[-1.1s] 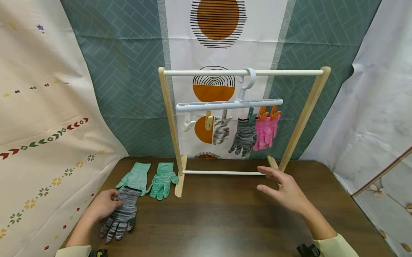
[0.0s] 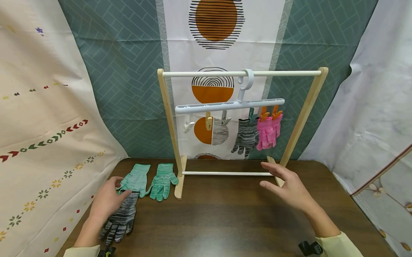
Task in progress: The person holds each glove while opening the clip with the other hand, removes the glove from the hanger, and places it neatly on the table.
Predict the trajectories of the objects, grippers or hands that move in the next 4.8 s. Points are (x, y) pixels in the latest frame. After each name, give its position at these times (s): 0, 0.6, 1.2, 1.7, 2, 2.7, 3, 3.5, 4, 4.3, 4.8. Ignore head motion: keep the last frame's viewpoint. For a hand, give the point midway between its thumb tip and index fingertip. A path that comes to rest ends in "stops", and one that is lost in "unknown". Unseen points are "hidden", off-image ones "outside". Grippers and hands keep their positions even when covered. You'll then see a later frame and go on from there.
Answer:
gray striped knit glove: (247, 138) (247, 138) (247, 138) (247, 138) (247, 138) (247, 138) (247, 138) (245, 140) (248, 148) (247, 151) (248, 154)
left hand: (123, 185) (151, 172) (180, 164) (200, 155) (212, 151) (233, 139) (240, 134) (243, 138) (243, 146) (245, 149) (249, 148)
right hand: (260, 174) (262, 169) (263, 159) (262, 149) (261, 142) (255, 131) (254, 128) (255, 127) (254, 124) (252, 121) (251, 117)

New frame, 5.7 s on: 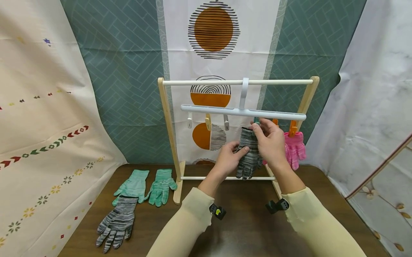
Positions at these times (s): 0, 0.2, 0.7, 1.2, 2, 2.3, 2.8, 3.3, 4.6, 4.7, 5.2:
gray striped knit glove: (248, 152) (248, 152) (247, 156) (240, 161) (228, 166) (225, 166) (216, 167) (207, 168) (182, 183) (180, 185) (169, 199)
left hand: (247, 145) (245, 144) (245, 152) (237, 156) (226, 161) (222, 161) (214, 161) (204, 163) (175, 180) (170, 184) (159, 195)
right hand: (253, 121) (252, 121) (256, 121) (255, 122) (256, 123) (255, 123) (257, 129) (253, 138) (251, 162) (251, 163) (251, 170)

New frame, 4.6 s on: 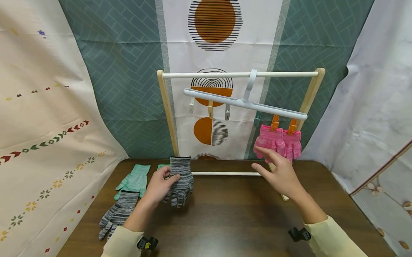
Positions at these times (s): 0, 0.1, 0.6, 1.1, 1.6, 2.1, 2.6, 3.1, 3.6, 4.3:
gray striped knit glove: (180, 181) (177, 184) (166, 197) (159, 211) (158, 215) stops
left hand: (176, 175) (171, 179) (159, 190) (153, 202) (152, 209) (151, 209) (153, 194) (162, 183) (175, 177) (203, 163)
right hand: (253, 157) (253, 159) (253, 166) (254, 169) (255, 171) (258, 171) (262, 168) (267, 167) (272, 163) (282, 154)

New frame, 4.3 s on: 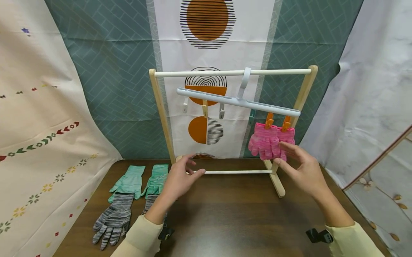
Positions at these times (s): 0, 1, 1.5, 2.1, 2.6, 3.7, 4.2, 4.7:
pink knit glove: (265, 141) (265, 141) (265, 141) (263, 145) (263, 150) (263, 156) (262, 155) (260, 159)
left hand: (199, 163) (239, 140) (253, 133) (259, 136) (261, 140) (262, 144) (261, 144) (258, 148)
right hand: (277, 152) (277, 138) (273, 133) (271, 130) (271, 126) (268, 119) stops

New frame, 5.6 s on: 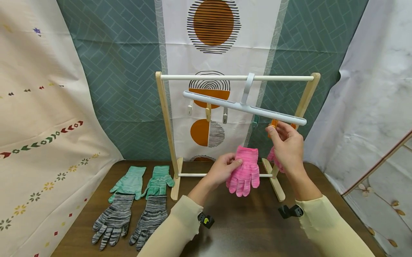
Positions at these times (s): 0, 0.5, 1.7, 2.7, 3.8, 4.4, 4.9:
pink knit glove: (244, 171) (235, 172) (220, 175) (205, 186) (194, 204) (193, 209) (196, 213)
left hand: (241, 161) (231, 161) (214, 166) (198, 175) (187, 193) (184, 200) (182, 202)
right hand: (270, 124) (271, 124) (274, 132) (264, 151) (260, 166) (260, 172) (261, 175)

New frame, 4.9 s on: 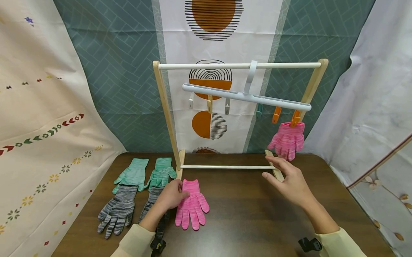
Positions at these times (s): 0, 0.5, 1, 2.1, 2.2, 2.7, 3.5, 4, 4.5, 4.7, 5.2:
pink knit glove: (288, 140) (288, 140) (288, 140) (288, 140) (288, 140) (288, 140) (288, 140) (291, 141) (291, 145) (292, 148) (293, 154)
left hand: (185, 193) (182, 192) (184, 190) (218, 160) (221, 158) (243, 149) (274, 132) (283, 130) (286, 134) (287, 137) (290, 140)
right hand: (264, 167) (267, 167) (273, 165) (296, 147) (298, 145) (302, 137) (302, 127) (301, 125) (298, 124) stops

